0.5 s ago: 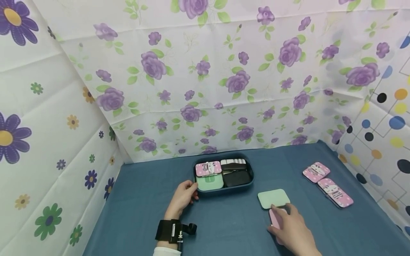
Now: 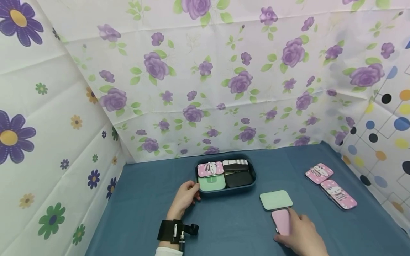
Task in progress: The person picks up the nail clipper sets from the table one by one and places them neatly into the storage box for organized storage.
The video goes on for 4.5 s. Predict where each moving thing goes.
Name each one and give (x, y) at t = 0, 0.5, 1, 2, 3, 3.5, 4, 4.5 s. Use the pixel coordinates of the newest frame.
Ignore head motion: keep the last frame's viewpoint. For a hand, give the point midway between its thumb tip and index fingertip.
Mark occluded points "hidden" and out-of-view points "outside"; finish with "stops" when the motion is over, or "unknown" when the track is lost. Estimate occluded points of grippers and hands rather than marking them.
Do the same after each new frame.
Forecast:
plain pink nail clipper case: (283, 225) (283, 225) (282, 225) (243, 201) (213, 176) (211, 179) stops
right hand: (277, 223) (277, 227) (276, 227) (239, 199) (209, 174) (208, 178) (209, 180) (214, 179)

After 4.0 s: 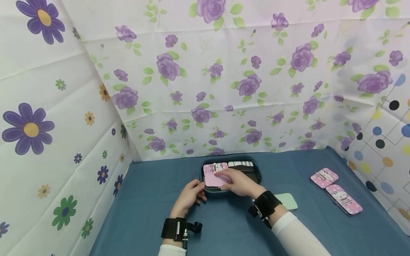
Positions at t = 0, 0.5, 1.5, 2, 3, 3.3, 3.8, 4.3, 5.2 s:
right hand: (215, 180) (220, 180) (221, 178) (225, 179) (266, 180) (270, 193) (270, 202) stops

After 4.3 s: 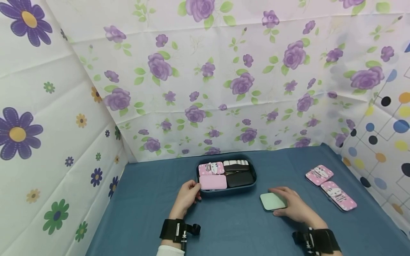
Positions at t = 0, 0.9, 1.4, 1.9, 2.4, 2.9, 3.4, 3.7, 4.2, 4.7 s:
plain mint green nail clipper case: (274, 201) (274, 201) (277, 201) (280, 195) (278, 186) (256, 173) (239, 168) (233, 167) (234, 164) (235, 163)
right hand: (266, 199) (267, 199) (270, 201) (274, 194) (270, 184) (252, 171) (235, 166) (229, 166) (229, 164) (230, 163)

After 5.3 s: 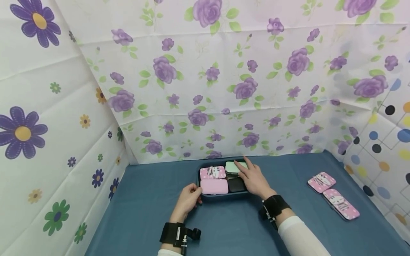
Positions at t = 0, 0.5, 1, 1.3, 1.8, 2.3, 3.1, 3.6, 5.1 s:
right hand: (234, 165) (234, 166) (235, 167) (235, 167) (237, 167) (261, 171) (322, 186) (327, 198) (326, 200)

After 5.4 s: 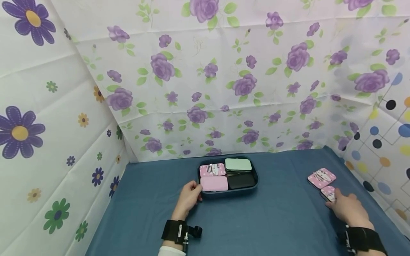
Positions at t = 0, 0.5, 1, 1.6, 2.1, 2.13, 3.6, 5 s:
pink cartoon nail clipper case: (335, 198) (335, 197) (335, 198) (334, 196) (316, 189) (313, 188) (240, 173) (238, 177)
right hand: (325, 196) (326, 194) (324, 196) (326, 195) (309, 183) (306, 183) (234, 171) (229, 178)

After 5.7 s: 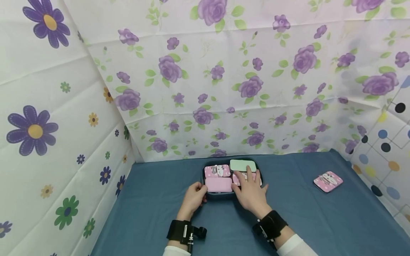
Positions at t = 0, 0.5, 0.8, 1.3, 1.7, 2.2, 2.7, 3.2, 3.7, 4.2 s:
right hand: (231, 176) (236, 177) (241, 179) (247, 179) (251, 178) (257, 179) (276, 171) (298, 168) (304, 172) (315, 180)

